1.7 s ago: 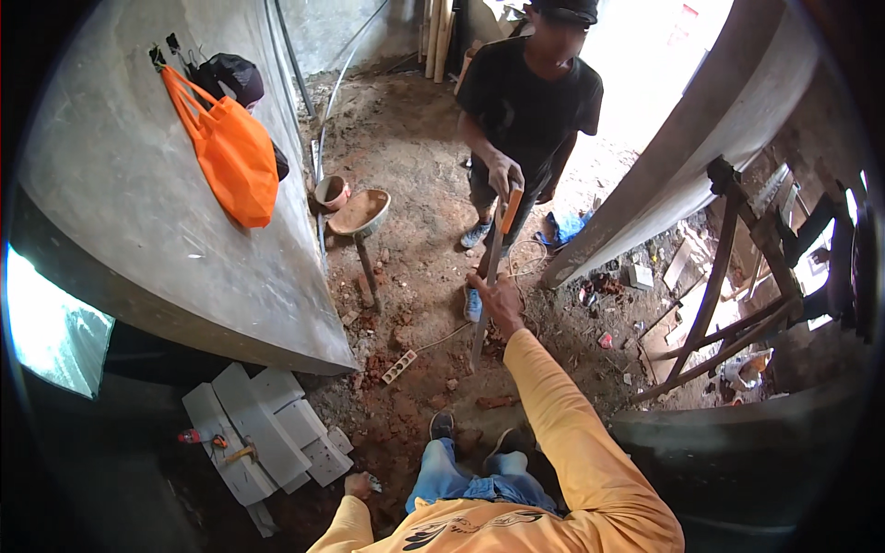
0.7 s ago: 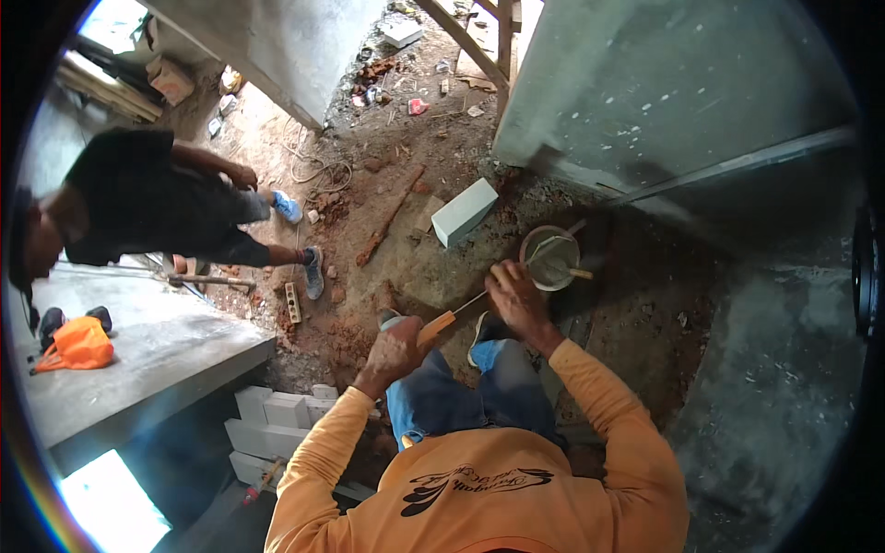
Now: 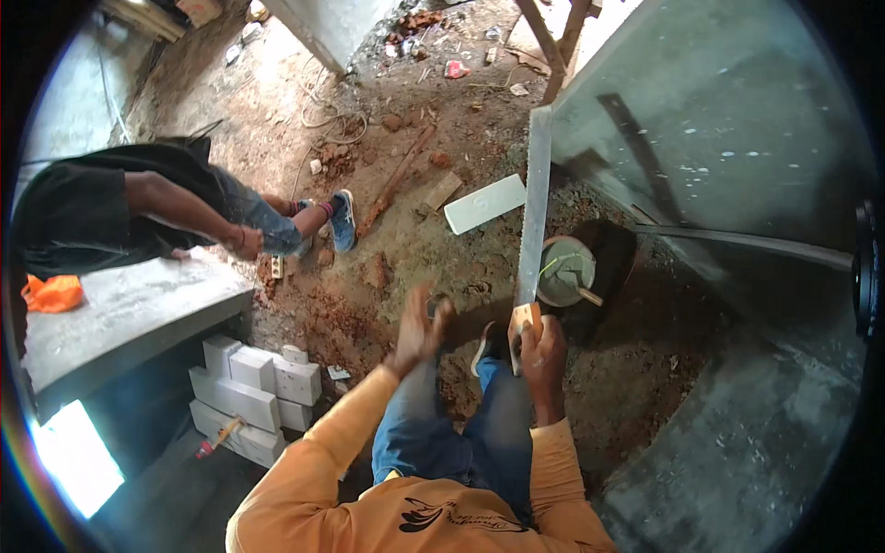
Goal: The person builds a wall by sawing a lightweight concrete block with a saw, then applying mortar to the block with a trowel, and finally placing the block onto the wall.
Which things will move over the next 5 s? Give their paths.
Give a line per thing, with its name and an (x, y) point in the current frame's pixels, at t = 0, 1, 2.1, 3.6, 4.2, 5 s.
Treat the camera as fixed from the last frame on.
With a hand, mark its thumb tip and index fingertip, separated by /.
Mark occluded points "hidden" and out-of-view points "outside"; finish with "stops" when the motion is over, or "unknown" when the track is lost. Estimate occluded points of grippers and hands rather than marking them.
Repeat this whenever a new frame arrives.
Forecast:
hand saw with orange handle: (531, 249) (480, 217) (472, 264) (484, 284) (471, 210) (476, 246)
white lightweight concrete block: (485, 205) (469, 187) (469, 195) (471, 206) (475, 215) (478, 196)
left hand: (447, 308)/(436, 286) (437, 134)/(428, 137) (425, 140)/(423, 135) (435, 139)/(436, 141) (451, 142)/(448, 147) (449, 135)/(446, 135)
right hand: (529, 325)/(537, 326) (491, 279)/(501, 257) (486, 297)/(491, 281) (513, 320)/(512, 304) (490, 224)/(498, 227) (500, 270)/(498, 257)

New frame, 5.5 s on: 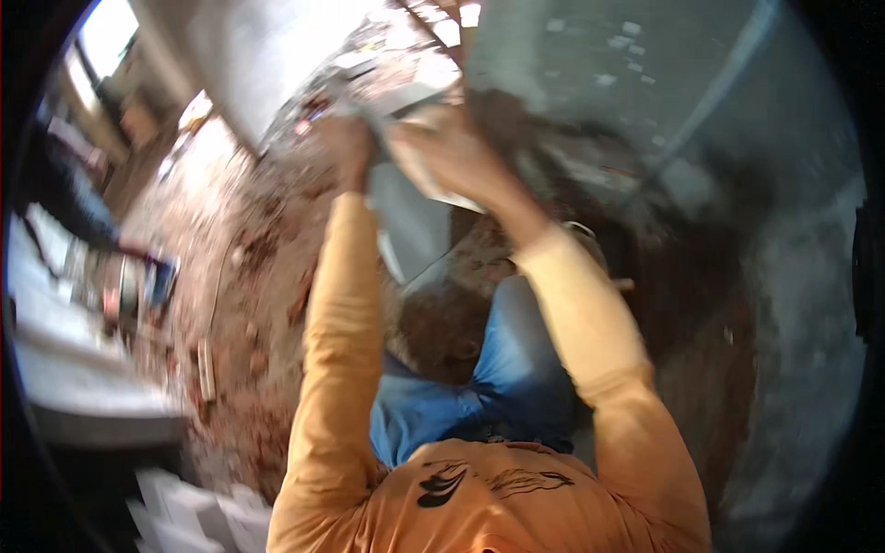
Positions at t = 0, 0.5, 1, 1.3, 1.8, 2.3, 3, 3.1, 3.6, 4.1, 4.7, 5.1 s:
hand saw with orange handle: (387, 135) (500, 114) (438, 244) (435, 271) (494, 267) (455, 251) (420, 251) (407, 247) (376, 232) (376, 238) (385, 249) (367, 236)
white lightweight concrete block: (411, 200) (381, 186) (366, 219) (353, 239) (346, 277) (276, 314) (296, 301) stops
left hand: (360, 121)/(354, 135) (302, 125)/(307, 133) (359, 182)/(311, 174) (368, 206)/(296, 198) (335, 287)/(281, 256) (275, 257)/(235, 247) (352, 244)/(321, 223) (360, 245)/(326, 224) (358, 250)/(320, 231) stops
right hand: (396, 135)/(411, 160) (532, 218)/(539, 192) (481, 292)/(480, 271) (475, 311)/(471, 291) (542, 332)/(538, 311) (513, 318)/(509, 293) (471, 296)/(469, 276) (453, 287)/(451, 270) (412, 264)/(410, 251) (408, 271)/(407, 256) (427, 286)/(426, 272) (402, 266)/(406, 260)

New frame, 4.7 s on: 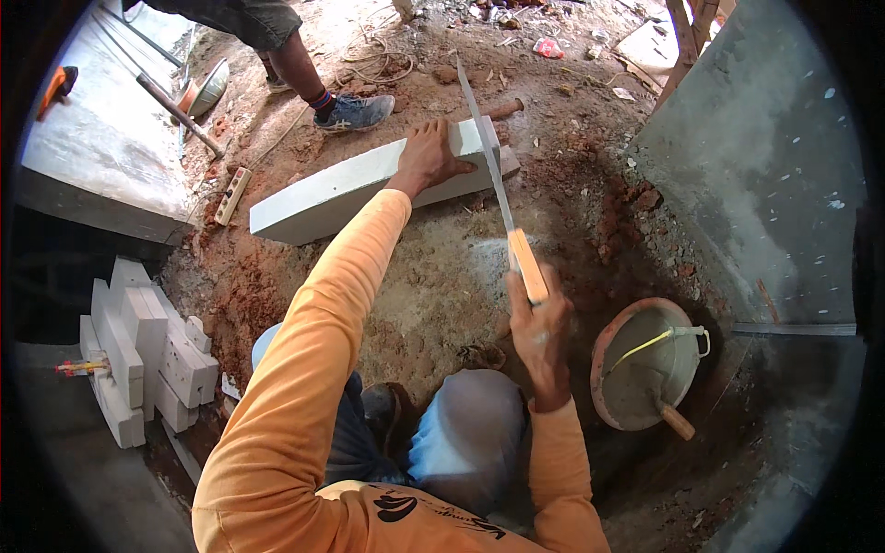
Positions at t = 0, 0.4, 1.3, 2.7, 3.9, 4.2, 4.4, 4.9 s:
hand saw with orange handle: (501, 194) (489, 161) (499, 166) (488, 179) (515, 217) (512, 250) (505, 164) (492, 159)
white lightweight concrete block: (368, 184) (368, 182) (378, 180) (370, 179) (379, 175) (372, 171) (390, 175) (382, 175)
right hand: (516, 279)/(529, 260) (505, 232)/(516, 226) (509, 235)/(520, 232) (508, 256)/(519, 246) (521, 266)/(529, 252) (528, 338)/(540, 321) (513, 220)/(524, 213) (506, 210)/(515, 205)

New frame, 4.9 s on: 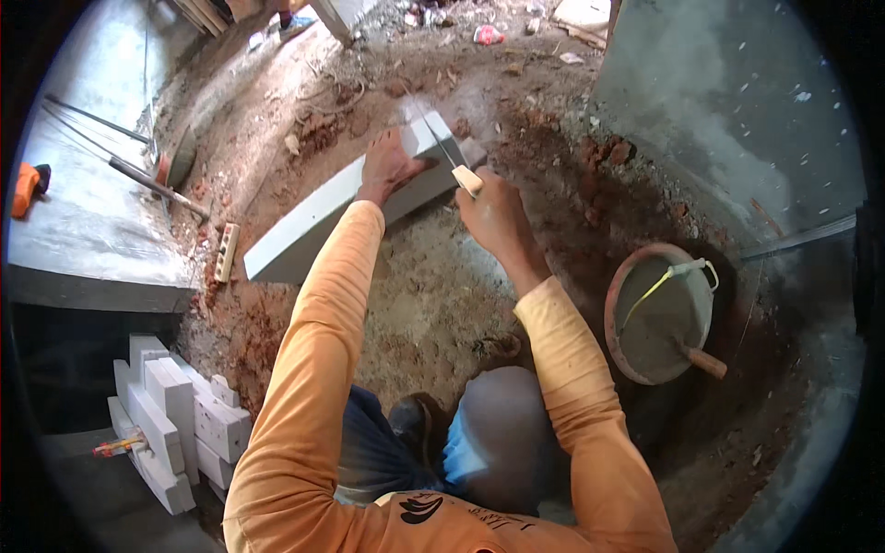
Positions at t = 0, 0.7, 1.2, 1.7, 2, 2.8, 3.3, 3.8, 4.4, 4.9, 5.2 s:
hand saw with orange handle: (445, 152) (485, 235) (492, 244) (491, 245) (452, 158) (473, 181) (459, 168) (530, 220) (540, 224) stops
trowel with wooden handle: (689, 353) (689, 353) (689, 353) (689, 353) (689, 353) (689, 353) (689, 353) (689, 353) (672, 342) (673, 360) (706, 366)
left hand: (432, 160)/(403, 130) (417, 157)/(392, 131) (425, 159)/(392, 127) (424, 156)/(391, 127) (433, 162)/(403, 131) (441, 155)/(408, 125) (435, 159)/(403, 130) (419, 155)/(394, 127) (376, 174)/(345, 129) (232, 236)/(228, 248) (239, 237)/(250, 236)
right hand: (471, 197)/(480, 190) (522, 322)/(527, 301) (533, 331)/(535, 311) (530, 328)/(532, 314) (473, 199)/(481, 194) (498, 236)/(502, 222) (481, 213)/(490, 206) (535, 290)/(547, 279) (667, 359)/(683, 350) (683, 378)/(680, 395) (715, 402)/(703, 405)

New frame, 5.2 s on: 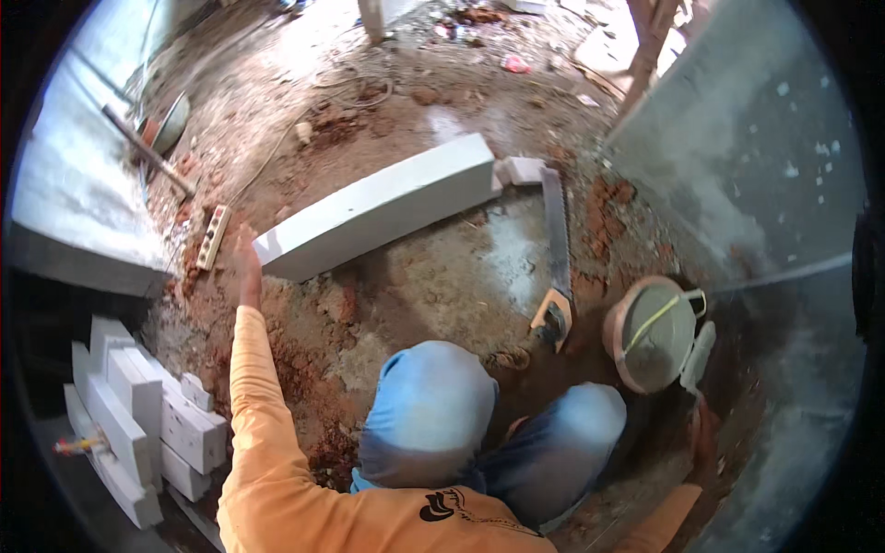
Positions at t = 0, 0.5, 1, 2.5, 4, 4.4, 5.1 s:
trowel with wooden handle: (694, 373) (558, 169) (383, 173) (401, 242) (281, 282) (509, 180) (655, 224)
left hand: (242, 226)/(249, 227) (242, 239)/(265, 238) (234, 243)/(265, 232) (232, 263)/(258, 244) (229, 342)/(248, 326) (247, 324)/(256, 316) (239, 296)/(258, 288)
right hand: (702, 402)/(691, 407) (592, 196)/(601, 212) (422, 190)/(431, 170) (422, 284)/(437, 282) (309, 300)/(314, 290) (509, 214)/(519, 201) (667, 261)/(662, 257)

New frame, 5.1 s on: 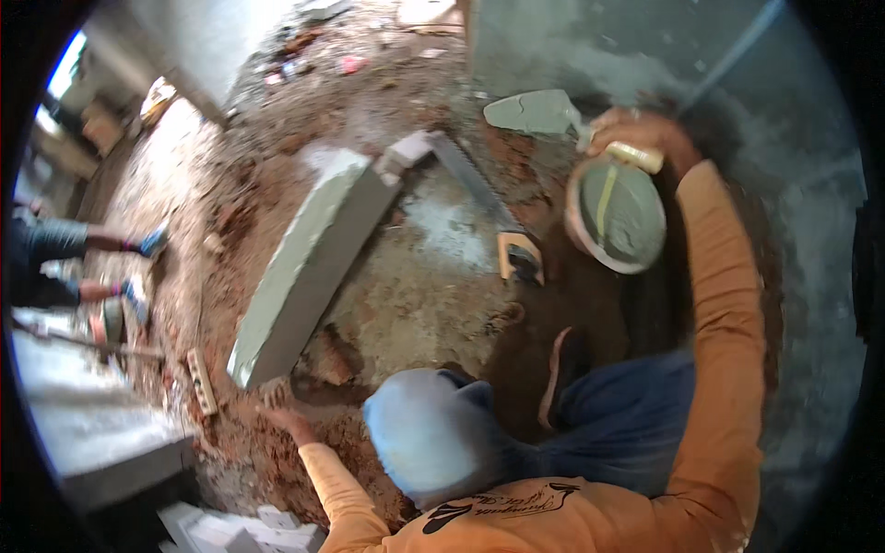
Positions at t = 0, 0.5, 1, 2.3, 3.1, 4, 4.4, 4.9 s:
white lightweight concrete block: (307, 265) (307, 265) (307, 265) (307, 265) (308, 259) (332, 264) (382, 184) (796, 184)
trowel with wooden handle: (564, 122) (642, 243) (653, 245) (417, 181) (573, 226) (656, 241) stops
left hand: (255, 405)/(267, 389) (240, 414)/(248, 407) (201, 435)/(202, 421) (251, 502)/(226, 464) (295, 283)/(236, 252) (343, 266)/(318, 234) (446, 279)/(392, 177) unknown
right hand: (595, 148)/(590, 147) (651, 250)/(654, 255) (666, 257)/(664, 267) (429, 216)/(435, 212) (589, 274)/(594, 258) (675, 338)/(688, 329) (626, 285)/(613, 213) (849, 212)/(839, 183)

